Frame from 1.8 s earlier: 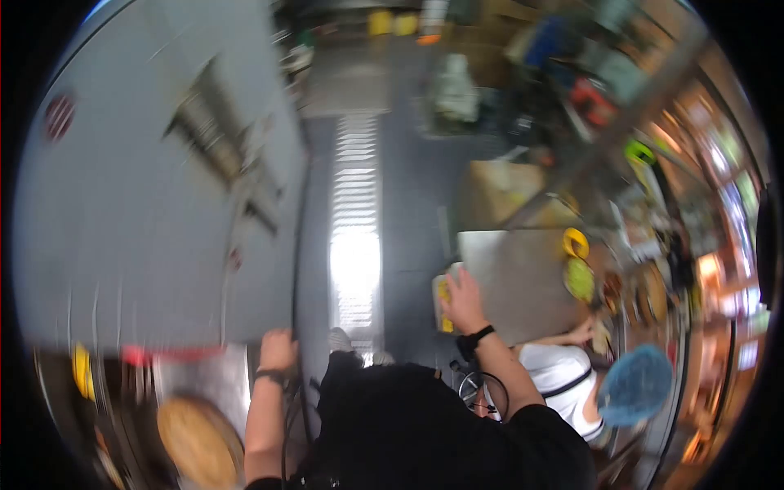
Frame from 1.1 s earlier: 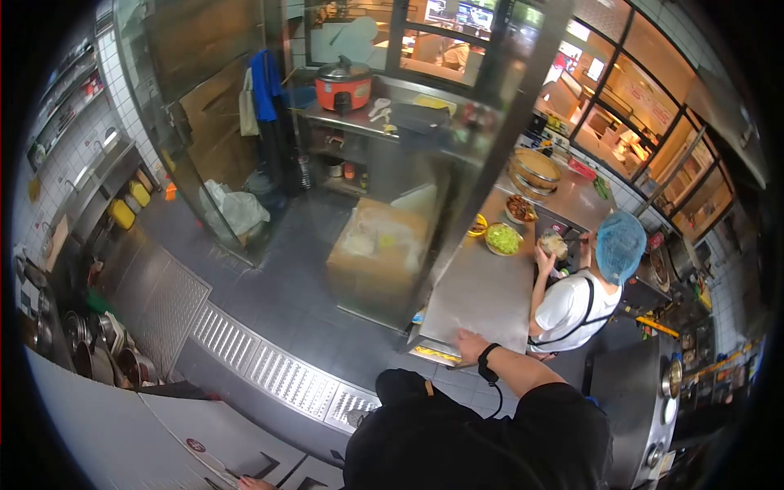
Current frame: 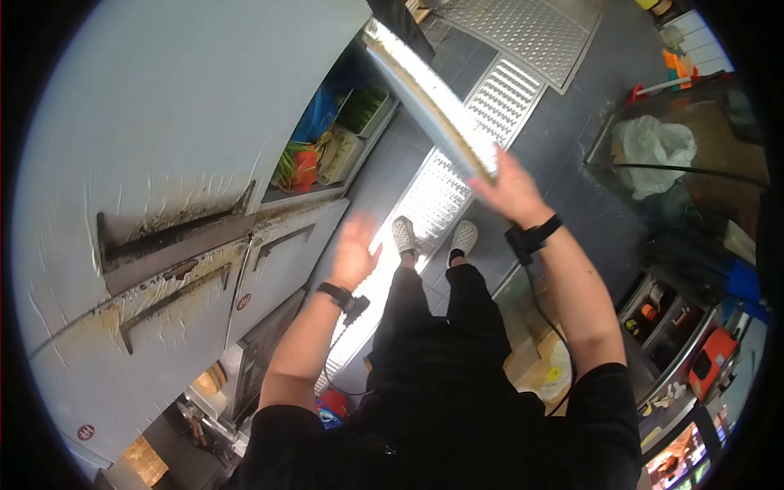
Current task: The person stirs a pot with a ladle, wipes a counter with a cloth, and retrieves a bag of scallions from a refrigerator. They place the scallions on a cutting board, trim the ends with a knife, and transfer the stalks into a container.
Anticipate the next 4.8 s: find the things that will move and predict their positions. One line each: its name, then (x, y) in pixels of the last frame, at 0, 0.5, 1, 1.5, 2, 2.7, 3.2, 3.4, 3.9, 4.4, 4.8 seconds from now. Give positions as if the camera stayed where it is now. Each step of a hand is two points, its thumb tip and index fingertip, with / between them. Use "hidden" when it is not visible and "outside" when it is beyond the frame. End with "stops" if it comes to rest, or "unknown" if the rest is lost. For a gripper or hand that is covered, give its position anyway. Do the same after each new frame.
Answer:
gray refrigerator door: (431, 104) (487, 117) (490, 125) (486, 120) (482, 112) (474, 109) (466, 100) (466, 108) stops
clear plastic bag: hidden hidden hidden hidden (271, 168) (290, 155) (288, 173) (289, 172) (286, 184) (279, 204) (292, 217)
large bunch of scallions: (287, 165) (287, 165) (279, 159) (282, 164) (296, 171) (320, 161) (314, 176) (314, 176) (305, 194) (294, 219) (315, 242)
left hand: (379, 243)/(373, 218) (275, 141)/(259, 151) (268, 145)/(259, 155) (263, 137)/(263, 149) (272, 158)/(278, 167) (301, 152)/(307, 148) (290, 180)/(302, 170) (293, 177)/(303, 171) (288, 192)/(300, 185) (288, 218)/(299, 207) (318, 268)/(325, 253)
right hand: (473, 182)/(492, 148) (533, 123)/(539, 94) (530, 127)/(540, 93) (529, 126)/(539, 93) (542, 125)/(547, 97) (535, 126)/(543, 98) (528, 125)/(538, 96) (482, 126)/(489, 89) (288, 181)/(301, 168) (290, 216)/(300, 191) (317, 268)/(324, 235)

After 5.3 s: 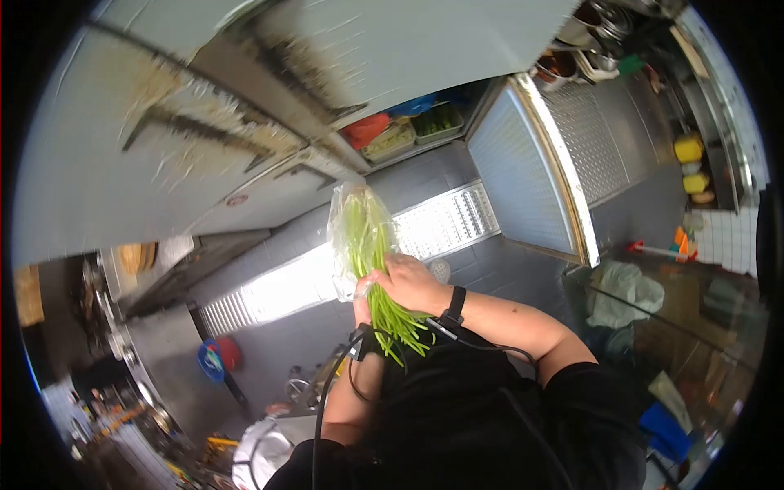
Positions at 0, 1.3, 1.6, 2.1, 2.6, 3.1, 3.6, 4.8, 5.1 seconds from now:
gray refrigerator door: (529, 174) (503, 183) (518, 180) (472, 207) (285, 225) (223, 226) hidden hidden hidden
clear plastic bag: (360, 235) (232, 340) (244, 356) (232, 359) (175, 350) (127, 307) (106, 247) (109, 232) (109, 226)
large bunch of scallions: (372, 263) (252, 356) (259, 367) (258, 367) (195, 358) (143, 319) (118, 257) (139, 232) (139, 232)
left hand: (367, 273)/(382, 265) (236, 360)/(240, 348) (243, 372)/(246, 356) (240, 377)/(241, 364) (185, 374)/(186, 362) (136, 338)/(139, 329) (110, 274)/(111, 268) (109, 280)/(101, 270) (111, 252)/(113, 247)
right hand: (374, 275)/(385, 264) (568, 220)/(595, 222) (577, 210)/(595, 220) (515, 234)/(541, 244) (328, 265)/(332, 235) (219, 288)/(215, 266) (132, 254)/(135, 242) (94, 231)/(98, 228) (95, 223)/(98, 219)

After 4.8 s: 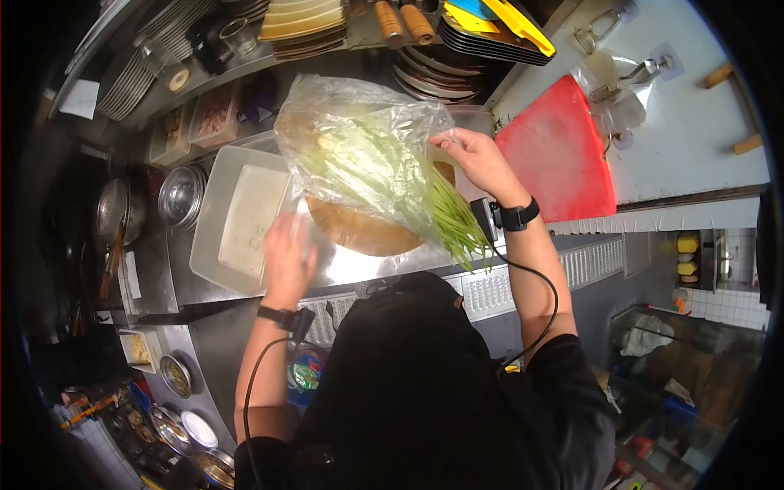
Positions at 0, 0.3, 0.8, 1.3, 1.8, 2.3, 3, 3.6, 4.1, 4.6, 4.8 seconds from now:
clear plastic bag: (358, 149) (364, 139) (361, 139) (361, 148) (361, 148) (361, 160) (438, 158) (463, 158) (449, 135) (427, 149) (421, 147)
large bunch of scallions: (398, 184) (398, 184) (396, 181) (404, 186) (400, 192) (393, 182) (443, 189) (461, 185) (470, 184) stops
left hand: (311, 249)/(304, 218) (414, 200)/(421, 193) (383, 190)/(383, 184) (395, 217)/(424, 206) (371, 248)/(392, 240) (305, 125)/(280, 118) (388, 120)/(377, 94) (430, 147)/(421, 151) (373, 62)/(378, 77) (343, 86)/(349, 93) (331, 69)/(344, 73)
right hand: (445, 137)/(436, 136) (464, 128)/(457, 122) (428, 212)/(424, 182) (442, 244)/(438, 231) (409, 235)/(433, 196) (413, 217)/(425, 171) (471, 237)/(482, 197) (490, 221)/(500, 193) (486, 217)/(504, 183) (497, 205)/(515, 182) (499, 214)/(515, 199)

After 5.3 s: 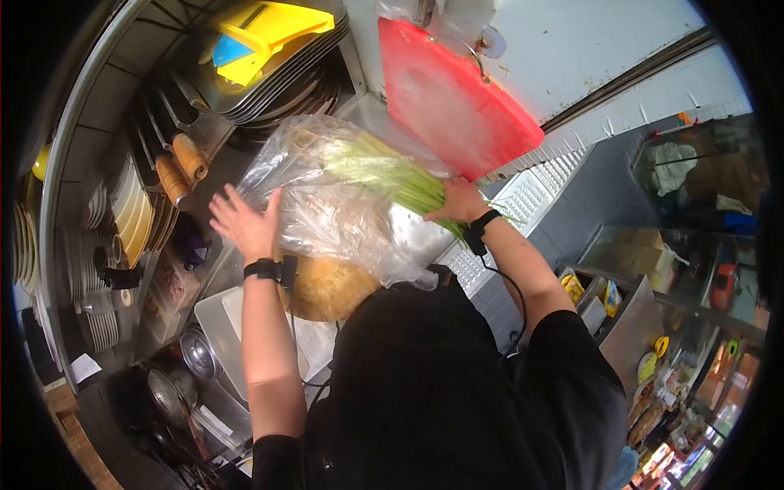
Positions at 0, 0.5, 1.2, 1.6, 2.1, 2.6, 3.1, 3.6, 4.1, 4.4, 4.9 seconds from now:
clear plastic bag: (333, 202) (314, 176) (320, 176) (324, 175) (329, 180) (286, 172) (302, 170) (269, 162) (296, 151) (297, 149) (268, 171)
large bunch of scallions: (404, 179) (400, 178) (413, 177) (390, 180) (390, 180) (388, 180) (386, 182) (398, 173) stops
left hand: (276, 192)/(226, 187) (298, 203)/(305, 175) (329, 165)/(311, 130) (322, 153)/(291, 127) (286, 154)/(291, 150) (339, 185)/(340, 152) (280, 165)/(284, 160) (318, 204)/(325, 177) (290, 170)/(291, 167) (262, 171)/(273, 172) (254, 254)/(249, 257)
right hand: (428, 223)/(445, 182) (437, 212)/(436, 167) (386, 188)/(390, 157) (374, 122)/(381, 116) (320, 131)/(331, 135) (326, 134)/(335, 132) (331, 149)/(332, 144) (364, 221)/(359, 211) (349, 181)/(354, 170) (345, 183)/(347, 174) (350, 201)/(366, 201)

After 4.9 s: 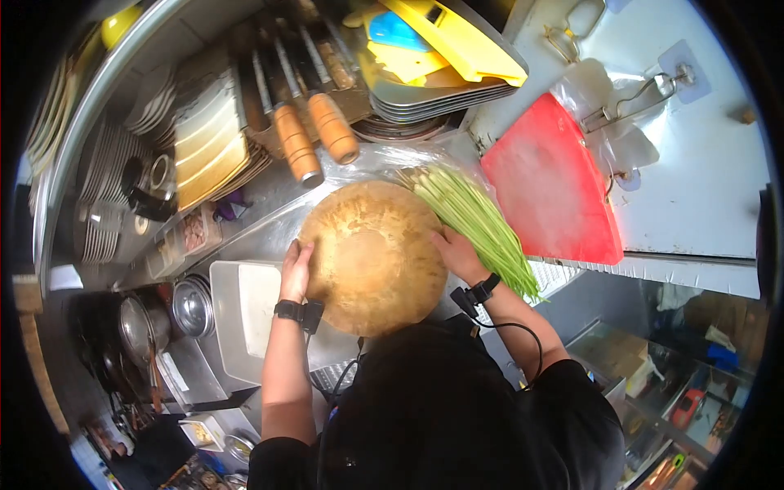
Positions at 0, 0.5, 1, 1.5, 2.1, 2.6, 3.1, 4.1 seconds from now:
left hand: (310, 243)/(296, 240) (285, 271)/(277, 260) (476, 304)/(465, 265) (459, 311)/(448, 289) (293, 233)/(294, 218) (261, 235)/(263, 227) (304, 223)/(297, 217) (294, 205)/(301, 202)
right hand: (430, 234)/(439, 238) (438, 254)/(442, 222) (443, 182)/(442, 170) (432, 165)/(425, 162) (360, 332)/(354, 323) (337, 347)/(338, 330) (345, 320)/(337, 298) (327, 343)/(321, 316)

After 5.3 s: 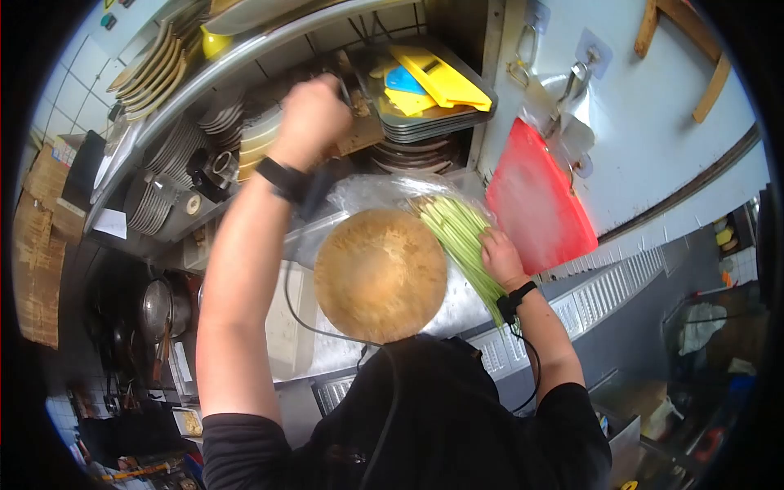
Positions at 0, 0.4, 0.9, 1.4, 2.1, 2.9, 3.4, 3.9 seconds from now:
handful of scallions: hidden hidden hidden (474, 231) (499, 260) (480, 283) (384, 269) (393, 275)
cleaver with wooden handle: (321, 80) (295, 94) (208, 186) (300, 323) (294, 302) (308, 296) (308, 304) (310, 303)
left hand: (333, 101)/(331, 87) (254, 100)/(265, 92) (176, 309)/(159, 272) (302, 371)/(295, 354) (301, 346)/(294, 332) (319, 337)/(309, 325) (316, 340)/(307, 329) (321, 340)/(313, 330)
right hand: (484, 248)/(482, 236) (489, 266)/(494, 247) (464, 259)/(475, 224) (473, 250)/(477, 220) (490, 274)/(487, 253) (472, 309)/(464, 281) (380, 282)/(380, 257) (451, 250)/(461, 238)

